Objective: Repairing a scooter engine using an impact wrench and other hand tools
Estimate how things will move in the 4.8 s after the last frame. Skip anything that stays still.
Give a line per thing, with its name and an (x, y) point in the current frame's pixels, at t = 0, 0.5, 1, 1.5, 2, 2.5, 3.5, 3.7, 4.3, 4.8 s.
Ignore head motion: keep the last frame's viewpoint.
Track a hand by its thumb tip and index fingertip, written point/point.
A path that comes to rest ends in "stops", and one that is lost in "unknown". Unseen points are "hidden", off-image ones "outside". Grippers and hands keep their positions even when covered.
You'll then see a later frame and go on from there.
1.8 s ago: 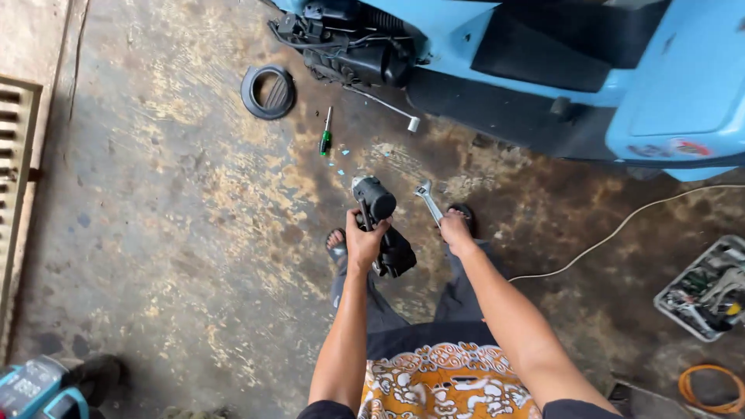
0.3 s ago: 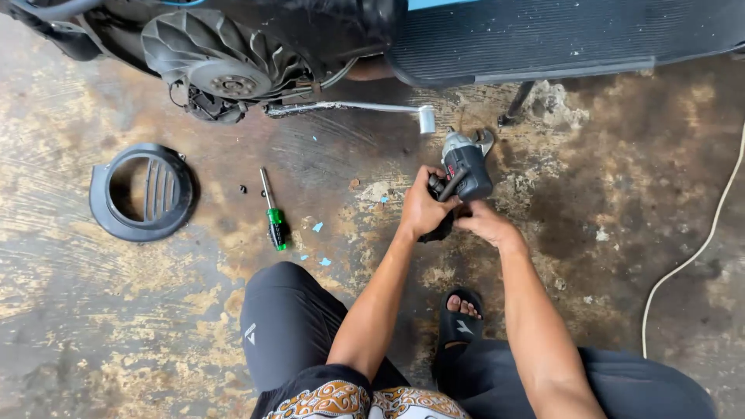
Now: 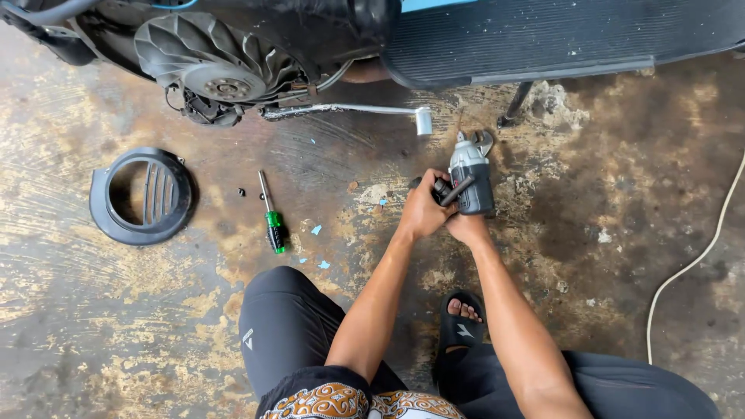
long dark steel rod wrench: (456, 192) (418, 207) (417, 196) (415, 206) (415, 206) (415, 206) (415, 206) (415, 206) hidden hidden
long black impact socket: (438, 187) (403, 189) (399, 193) (405, 193) (399, 197) (404, 196) (404, 196) (404, 196) hidden hidden
left hand: (460, 207)/(448, 179) (432, 190)/(402, 189) (411, 198)/(393, 187) (405, 198)/(396, 187) (393, 205)/(390, 209) (341, 236)/(497, 235) unknown
right hand: (442, 215)/(448, 202) (446, 195)/(453, 187) (444, 202)/(456, 182) (449, 211)/(460, 205) (427, 223)/(433, 222) (463, 285)/(427, 251) unknown

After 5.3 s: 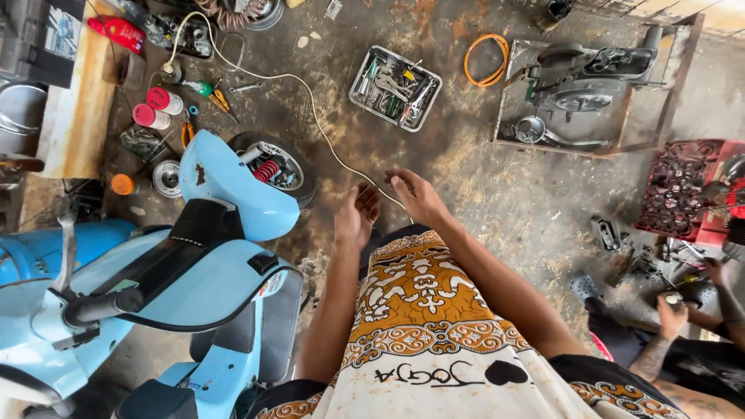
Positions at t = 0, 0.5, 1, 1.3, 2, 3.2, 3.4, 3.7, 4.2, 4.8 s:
metal flywheel puller: hidden hidden hidden hidden (366, 138) (366, 138) (366, 138) (371, 146) (352, 119) (244, 72)
left hand: (354, 187)/(365, 184) (323, 187)/(335, 181) (301, 194)/(313, 188) (293, 192)/(307, 185) (293, 197)/(305, 191) (374, 170)/(376, 172) (373, 160)/(365, 156) (369, 149)/(366, 151) (341, 116)/(343, 128) (223, 70)/(226, 81)
right hand: (393, 180)/(387, 176) (367, 172)/(362, 170) (340, 172)/(335, 170) (328, 173)/(326, 173) (326, 187)/(326, 186) (392, 156)/(393, 153) (385, 147)/(379, 137) (380, 150)/(376, 145) (364, 125)/(360, 117) (259, 74)/(253, 73)

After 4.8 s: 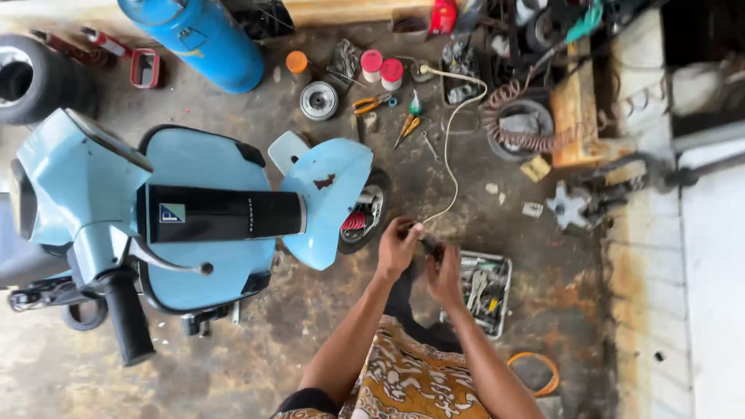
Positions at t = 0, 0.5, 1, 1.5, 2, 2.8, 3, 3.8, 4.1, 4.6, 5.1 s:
metal flywheel puller: (427, 243) (351, 139) (323, 104) (301, 149) (303, 150) (293, 55) (304, 57) (359, 216) (331, 282) (242, 384) outside
pale grey plastic stool: (287, 151) (287, 151) (287, 151) (287, 151) (295, 149) (283, 50) (292, 51) (349, 225) (320, 292) (229, 398) outside
round metal flywheel: (319, 100) (319, 100) (319, 100) (319, 100) (329, 104) (371, 53) (398, 50) (439, 228) (420, 274) (324, 349) (170, 400)
left hand: (422, 226)/(415, 220) (346, 130)/(344, 127) (316, 102)/(314, 110) (316, 143)/(304, 156) (319, 146)/(306, 155) (317, 47)/(297, 64) (333, 53)/(305, 66) (392, 232)/(360, 226) (359, 295)/(329, 287) (269, 395)/(243, 388) outside
right hand: (431, 253)/(431, 247) (364, 150)/(366, 145) (338, 110)/(334, 104) (334, 111)/(342, 110) (335, 108)/(355, 110) (375, 56)/(389, 71) (401, 55)/(410, 73) (443, 237)/(444, 243) (420, 282)/(421, 284) (330, 359)/(344, 358) (174, 410)/(200, 400)

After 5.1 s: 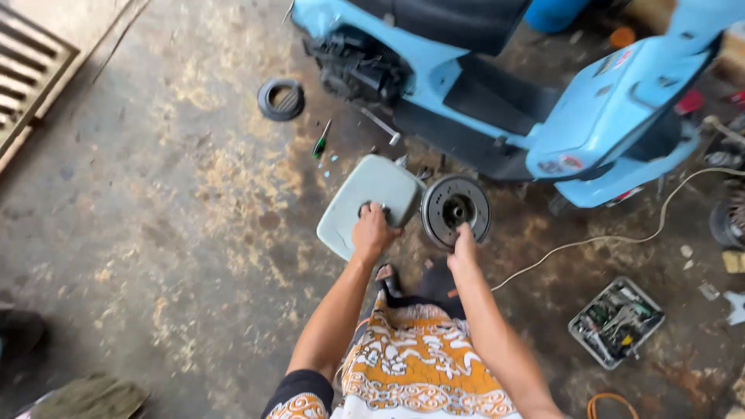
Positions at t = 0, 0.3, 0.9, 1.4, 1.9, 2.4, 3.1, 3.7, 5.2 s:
long black impact socket: hidden hidden (377, 171) (377, 171) (377, 171) (377, 171) (377, 171) (377, 171) (367, 150)
metal flywheel puller: (383, 212) (342, 204) (305, 159) (320, 190) (322, 168) (320, 155) (336, 121) (328, 120) (340, 127)
pale grey plastic stool: (368, 207) (325, 196) (290, 141) (311, 172) stops
round metal flywheel: (455, 212) (416, 191) (373, 144) (348, 150) (347, 151) (342, 146) (335, 151) (328, 150) (321, 143)
left hand: (401, 234)/(377, 216) (355, 225)/(335, 207) (302, 178)/(298, 155) (310, 196)/(318, 184) (318, 162)/(313, 168) (318, 158)/(312, 161) (336, 118)/(337, 125) (330, 118)/(331, 121) (363, 146)/(365, 143)
right hand: (459, 222)/(464, 231) (423, 205)/(436, 220) (379, 163)/(388, 182) (358, 166)/(368, 181) (354, 167)/(367, 180) (353, 161)/(367, 168) (348, 160)/(367, 166) (343, 159)/(359, 163) (360, 155)/(362, 154)

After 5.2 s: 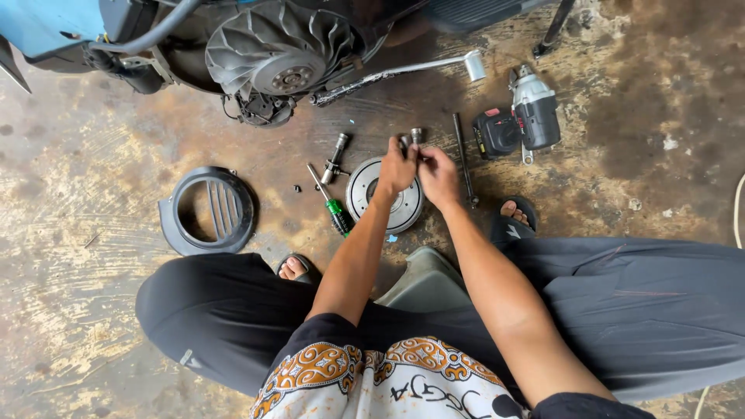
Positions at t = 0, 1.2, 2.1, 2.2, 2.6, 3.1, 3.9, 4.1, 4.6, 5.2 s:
cordless impact wrench: (524, 118) (434, 129) (360, 178) (361, 179) (373, 176) (380, 180) (359, 166) (349, 169) (345, 170) (339, 167)
long black impact socket: (404, 144) (325, 137) (292, 115) (295, 111) (299, 104) (308, 107) (307, 102) (304, 100) (308, 91) (312, 91)
left hand: (415, 144)/(404, 138) (336, 154)/(329, 152) (276, 98)/(283, 101) (277, 97)/(277, 86) (286, 105)/(274, 68) (271, 98)/(283, 75) (293, 100)/(311, 106) (296, 101)/(310, 104) (302, 94)/(312, 93) (293, 94)/(308, 96)
right hand: (420, 162)/(420, 156) (411, 120)/(407, 158) (339, 193)/(347, 212) (338, 194)/(349, 214) (347, 189)/(352, 209) (354, 190)/(358, 209) (346, 188)/(350, 170) (336, 183)/(335, 171) (325, 177)/(327, 169) (334, 177)/(338, 148)

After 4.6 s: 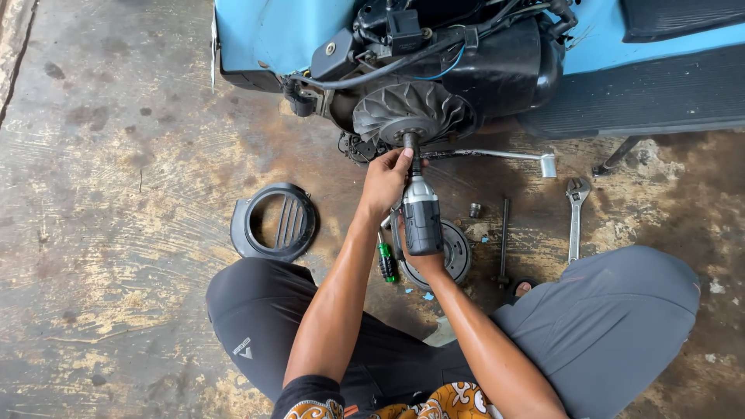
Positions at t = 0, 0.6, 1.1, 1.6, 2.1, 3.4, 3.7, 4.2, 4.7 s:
cordless impact wrench: (421, 218) (420, 214) (420, 215) (420, 215) (421, 217) (435, 238) stops
long black impact socket: (412, 149) (412, 150) (412, 152) (414, 152) (411, 152) (395, 212) stops
left hand: (415, 149)/(419, 151) (403, 147)/(411, 152) (360, 121)/(376, 145) (368, 118)/(371, 141) (362, 124)/(380, 150) (393, 191)/(392, 209) stops
right hand: (401, 220)/(404, 213) (411, 221)/(422, 198) (410, 224)/(417, 201) (410, 220)/(417, 203) (412, 225)/(429, 194) (437, 263)/(434, 241) stops

